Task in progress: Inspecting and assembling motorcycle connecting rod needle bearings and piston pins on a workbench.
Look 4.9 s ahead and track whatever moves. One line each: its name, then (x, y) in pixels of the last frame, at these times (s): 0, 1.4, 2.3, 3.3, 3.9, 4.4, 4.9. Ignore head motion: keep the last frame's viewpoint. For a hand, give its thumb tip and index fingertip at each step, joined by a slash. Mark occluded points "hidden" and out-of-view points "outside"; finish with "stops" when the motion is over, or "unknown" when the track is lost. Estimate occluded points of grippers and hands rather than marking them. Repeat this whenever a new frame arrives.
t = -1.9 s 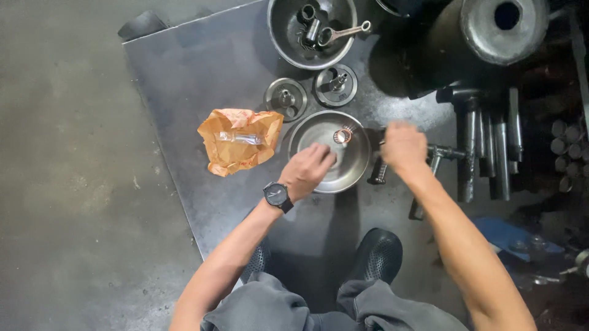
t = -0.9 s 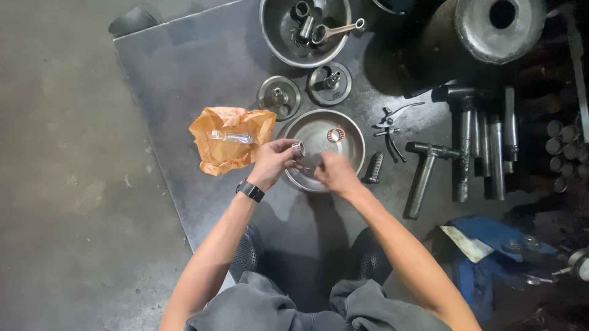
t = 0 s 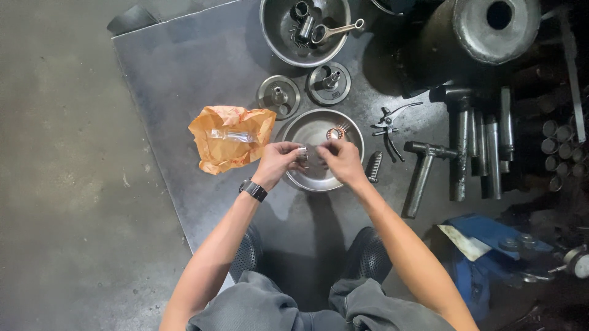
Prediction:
silver needle bearing cage: (302, 153) (293, 146) (300, 135) (327, 149) (315, 147) stops
metal pliers: (388, 126) (388, 126) (458, 75) (377, 151) (424, 130) (430, 127) (430, 127)
left hand: (301, 149)/(304, 149) (290, 144)/(293, 142) (296, 131)/(300, 127) (323, 146)/(327, 143) (317, 143)/(319, 141) (315, 142)/(317, 138) (312, 145)/(316, 142)
right hand: (316, 153)/(317, 150) (306, 170)/(308, 160) (397, 103)/(399, 79) (359, 162)/(365, 158) (411, 137)/(420, 125) (329, 173)/(330, 168) (336, 149)/(333, 144)

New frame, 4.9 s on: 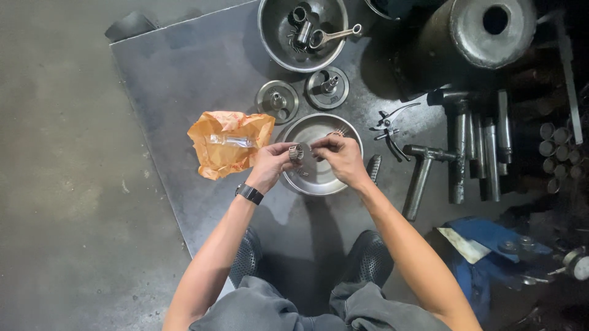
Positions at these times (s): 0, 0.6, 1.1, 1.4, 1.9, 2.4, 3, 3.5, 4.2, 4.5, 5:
silver needle bearing cage: (295, 153) (308, 161) (283, 153) (284, 155) (302, 160) (304, 169) (305, 168) (301, 177) (310, 163) (309, 166) (313, 174)
metal pliers: (388, 127) (388, 127) (381, 119) (387, 113) (344, 156) (329, 170) (341, 175) (392, 186) (371, 197) stops
left hand: (294, 149)/(299, 146) (297, 158)/(302, 158) (281, 149)/(286, 154) (282, 149)/(287, 151) (299, 155)/(305, 158) (300, 165)/(303, 168) (302, 165)/(305, 167) (299, 172)/(301, 171) (308, 160)/(314, 158) (307, 162)/(311, 162) (307, 171)/(311, 172)
right hand: (316, 152)/(314, 147) (306, 157)/(310, 152) (373, 146)/(373, 104) (379, 122)/(387, 106) (338, 166)/(341, 153) (338, 177)/(342, 173) (338, 178)/(341, 167) (392, 179)/(399, 171) (313, 190)/(313, 188) (320, 179)/(321, 177) (315, 172)/(318, 171)

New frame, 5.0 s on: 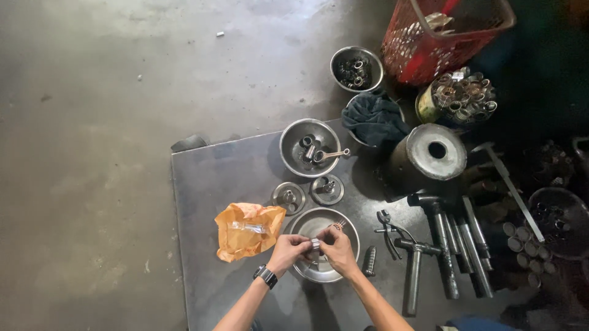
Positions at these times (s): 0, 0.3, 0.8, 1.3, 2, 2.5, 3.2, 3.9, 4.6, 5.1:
silver needle bearing cage: (315, 244) (301, 250) (296, 247) (296, 251) (285, 254) (282, 256) (288, 256) stops
metal pliers: (390, 230) (390, 230) (390, 230) (390, 230) (390, 230) (362, 210) (329, 246) (331, 250) (325, 265) (325, 241)
left hand: (309, 242)/(312, 243) (303, 250)/(306, 252) (293, 242)/(297, 241) (295, 247)/(301, 246) (284, 251)/(288, 253) (282, 252)/(286, 254) (287, 255)/(290, 255) (287, 256)/(291, 255) (284, 256)/(286, 251) (288, 255)/(292, 255)
right hand: (317, 241)/(319, 240) (317, 248)/(317, 248) (317, 269)/(320, 258) (317, 252)/(317, 248) (331, 223)/(336, 221) (359, 217)/(360, 214) (322, 257)/(321, 249) (319, 260)/(325, 249) (311, 276)/(313, 266) (301, 256)/(301, 250)

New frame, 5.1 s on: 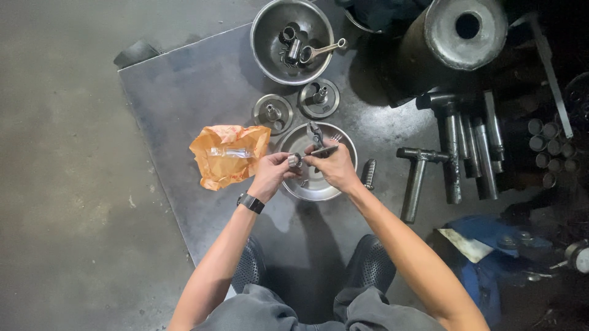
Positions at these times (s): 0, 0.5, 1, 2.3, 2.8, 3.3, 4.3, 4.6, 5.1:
metal pliers: (320, 145) (327, 146) (330, 164) (381, 119) (381, 119) (381, 119) (381, 119) (381, 119) (383, 104)
right hand: (305, 159)/(306, 153) (312, 154)/(317, 157) (331, 166)/(334, 154) (311, 179)/(311, 177) (306, 159)/(304, 154) (307, 155)/(308, 155) (306, 154)/(309, 150) (347, 118)/(358, 102) (383, 118)/(389, 106)

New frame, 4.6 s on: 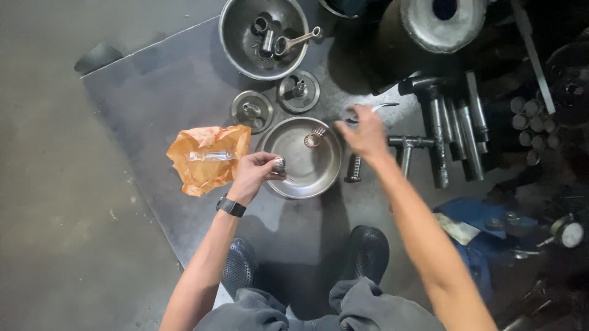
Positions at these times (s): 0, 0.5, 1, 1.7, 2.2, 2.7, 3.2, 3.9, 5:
silver needle bearing cage: (278, 165) (277, 165) (284, 165) (286, 165) (288, 166) (296, 169) (291, 168) (288, 169) (285, 172)
metal pliers: (364, 120) (371, 110) (312, 161) (310, 166) (313, 169) (306, 161) (313, 179) (307, 177) (304, 175)
left hand: (277, 160)/(282, 159) (274, 163)/(278, 160) (279, 160)/(284, 158) (283, 162)/(288, 158) (284, 164)/(287, 161) (281, 162)/(289, 159) (286, 172)/(289, 164) (285, 172)/(288, 164) (282, 169)/(288, 165)
right hand: (336, 124)/(348, 109) (372, 125)/(379, 113) (322, 167)/(325, 154) (318, 168)/(322, 160) (318, 169)/(321, 165) (301, 163)/(299, 171) (318, 183)/(317, 166) (316, 182)/(322, 178) (318, 178)/(319, 165)

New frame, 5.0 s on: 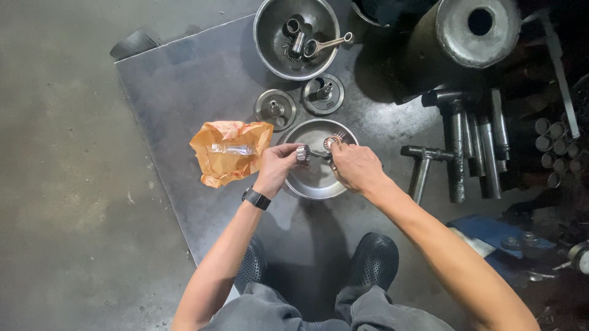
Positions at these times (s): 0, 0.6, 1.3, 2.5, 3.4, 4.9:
silver needle bearing cage: (302, 154) (295, 147) (294, 147) (295, 140) (303, 156) (307, 149)
metal pliers: (331, 157) (330, 163) (341, 133) (338, 144) (332, 156) (333, 159)
left hand: (300, 150)/(305, 146) (293, 147)/(297, 141) (294, 146)/(298, 141) (297, 136)/(301, 134) (299, 151)/(304, 149) (307, 149)/(307, 140)
right hand: (337, 162)/(338, 149) (329, 172)/(334, 165) (329, 139)/(329, 139) (325, 145)/(330, 145) (341, 153)/(343, 145) (332, 165)/(342, 163)

